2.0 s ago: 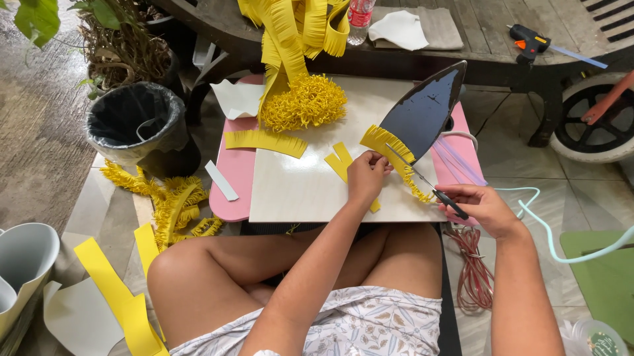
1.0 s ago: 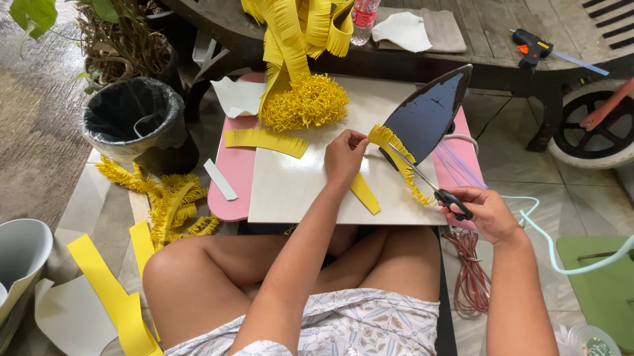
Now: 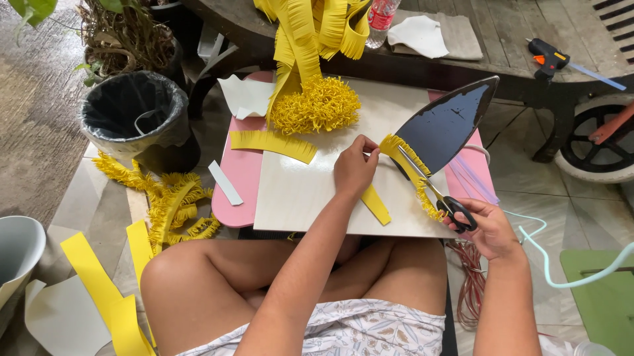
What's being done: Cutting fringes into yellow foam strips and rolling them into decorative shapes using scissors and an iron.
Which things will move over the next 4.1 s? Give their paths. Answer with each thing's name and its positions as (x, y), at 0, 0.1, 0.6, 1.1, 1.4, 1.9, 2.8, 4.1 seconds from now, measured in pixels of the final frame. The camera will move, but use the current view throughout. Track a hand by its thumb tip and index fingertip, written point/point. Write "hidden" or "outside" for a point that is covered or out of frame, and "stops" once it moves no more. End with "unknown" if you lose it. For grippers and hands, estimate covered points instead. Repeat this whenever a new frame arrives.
left hand: (377, 154)/(375, 152) (376, 153)/(375, 152) (377, 153)/(376, 150) (383, 152)/(372, 145) (396, 167)/(398, 165) (396, 167)/(396, 163) (383, 155)/(379, 150) (383, 157)/(386, 153)

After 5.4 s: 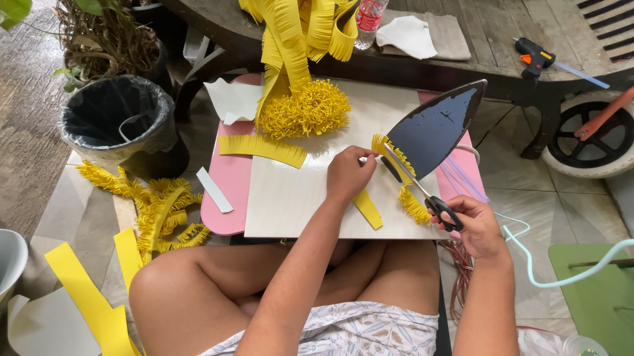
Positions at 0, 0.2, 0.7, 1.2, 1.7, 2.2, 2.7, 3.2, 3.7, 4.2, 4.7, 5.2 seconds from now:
black-handled scissors: (427, 196) (425, 197) (428, 193) (428, 192) (429, 191) (453, 198) (384, 187) (366, 201) stops
curled fringed yellow foam strip: (403, 174) (402, 174) (402, 172) (404, 174) (405, 173) (404, 166) (345, 214) (359, 222) (352, 223) (341, 218) (343, 222) (340, 229)
left hand: (371, 159)/(372, 155) (371, 159)/(374, 155) (370, 158)/(374, 155) (370, 159)/(374, 155) (375, 160)/(375, 158) (375, 156)/(364, 156) (331, 180)/(312, 155) (347, 193)/(330, 169) (346, 222)/(351, 235) (347, 222)/(340, 240) (352, 222)/(343, 237) (320, 223)/(332, 233)
right hand: (446, 217)/(446, 210) (442, 215)/(442, 209) (448, 210)/(448, 206) (450, 208)/(448, 202) (449, 208)/(446, 200) (462, 220)/(465, 213) (392, 206)/(393, 199) (422, 196)/(357, 192) (362, 192)/(353, 201) (350, 219)/(354, 234) (351, 255)/(351, 244) (395, 188)/(347, 189)

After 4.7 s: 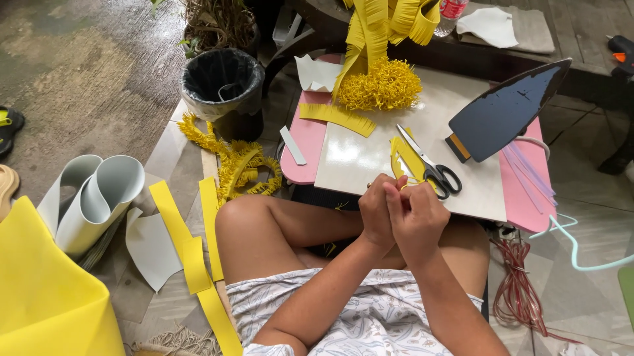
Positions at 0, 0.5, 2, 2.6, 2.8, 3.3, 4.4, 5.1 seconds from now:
curled fringed yellow foam strip: (402, 178) (397, 188) (390, 174) (399, 178) (400, 180) (401, 184) (402, 186) (410, 180)
left hand: (410, 180)/(399, 194) (380, 179)/(389, 192) (374, 166)/(372, 176) (402, 187)/(392, 198) (410, 193)/(397, 203) (405, 192)/(394, 203) (392, 193)/(388, 205) (411, 190)/(399, 203)
right hand: (408, 202)/(406, 199) (455, 148)/(409, 153) (382, 200)/(395, 184) (397, 179)/(408, 199) (400, 182)/(409, 205) (422, 169)/(415, 214) (476, 164)/(420, 183) (423, 173)/(413, 206)

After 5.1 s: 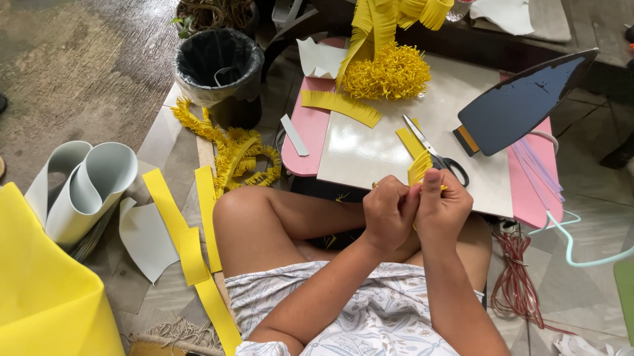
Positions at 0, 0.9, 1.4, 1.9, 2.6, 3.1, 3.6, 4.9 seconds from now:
curled fringed yellow foam strip: (419, 174) (397, 183) (397, 175) (401, 186) (406, 181) (385, 179) (395, 172) (384, 181)
left hand: (421, 185)/(407, 199) (381, 173)/(383, 186) (387, 177)/(384, 185) (383, 176)/(386, 182) (400, 184)/(394, 192) (366, 166)/(368, 173) (382, 176)/(381, 180) (359, 163)/(365, 170)
right hand: (433, 167)/(421, 201) (520, 169)/(465, 192) (390, 180)/(398, 182) (441, 165)/(420, 163) (423, 165)/(408, 185) (422, 192)/(397, 165) (425, 173)/(398, 186) (477, 157)/(440, 176)

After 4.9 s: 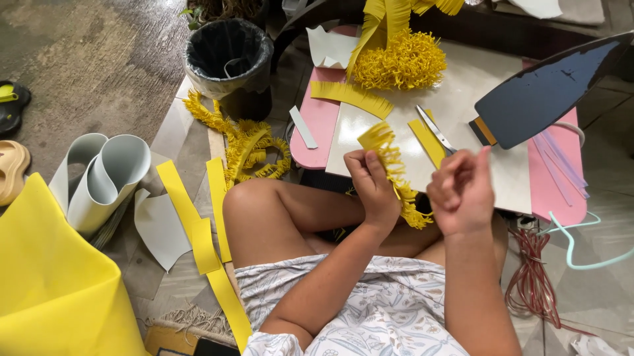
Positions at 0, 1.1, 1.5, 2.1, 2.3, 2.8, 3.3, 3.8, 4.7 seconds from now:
curled fringed yellow foam strip: (395, 174) (407, 169) (418, 171) (422, 172) (427, 187) (437, 173) (425, 164) (408, 158) (442, 173)
left hand: (369, 155)/(376, 163) (401, 177)/(420, 190) (410, 170)/(418, 206) (393, 168)/(417, 193) (395, 168)/(422, 190) (426, 175)/(421, 185) (420, 177)/(412, 183) (405, 173)/(401, 178) (428, 181)/(422, 181)
right hand: (496, 148)/(455, 169) (420, 170)/(431, 192) (424, 169)/(427, 197) (432, 166)/(429, 197) (447, 164)/(441, 197) (493, 175)/(454, 165) (429, 173)/(430, 192) (405, 187)/(422, 181) (425, 170)/(432, 171)

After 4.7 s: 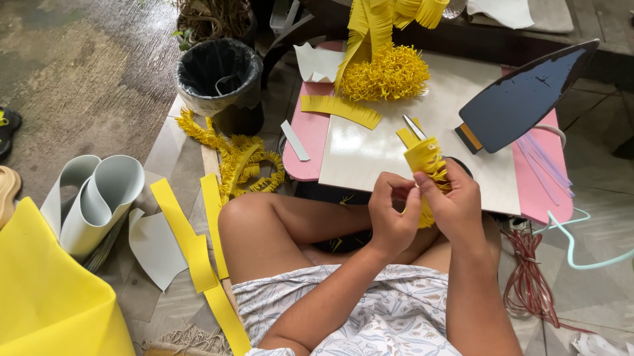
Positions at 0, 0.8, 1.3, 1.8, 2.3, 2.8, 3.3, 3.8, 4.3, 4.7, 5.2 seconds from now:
black-handled scissors: (436, 155) (436, 155) (436, 155) (436, 155) (441, 154) (452, 162) (469, 179) (495, 220) (494, 208) (503, 189) (501, 180)
curled fringed yellow foam strip: (429, 178) (422, 178) (414, 198) (374, 197) (428, 180) (430, 181) (424, 184) (432, 186) (449, 187) (469, 176) (479, 177)
left hand: (416, 186)/(411, 187) (418, 178)/(408, 174) (397, 160)/(398, 156) (375, 155)/(384, 151) (418, 160)/(417, 155) (434, 158)/(433, 150) (444, 157)/(440, 147) (442, 156)/(439, 150) (461, 155)/(453, 151) (464, 144)/(459, 139) (461, 147)/(450, 137)
right hand: (413, 176)/(420, 177) (424, 180)/(427, 172) (491, 167)/(472, 168) (440, 186)/(439, 187) (449, 178)/(456, 160) (454, 189)/(466, 169) (472, 208)/(471, 186) (492, 253)/(485, 232) (493, 232)/(487, 217) (503, 208)/(500, 195) (501, 193)/(500, 185)

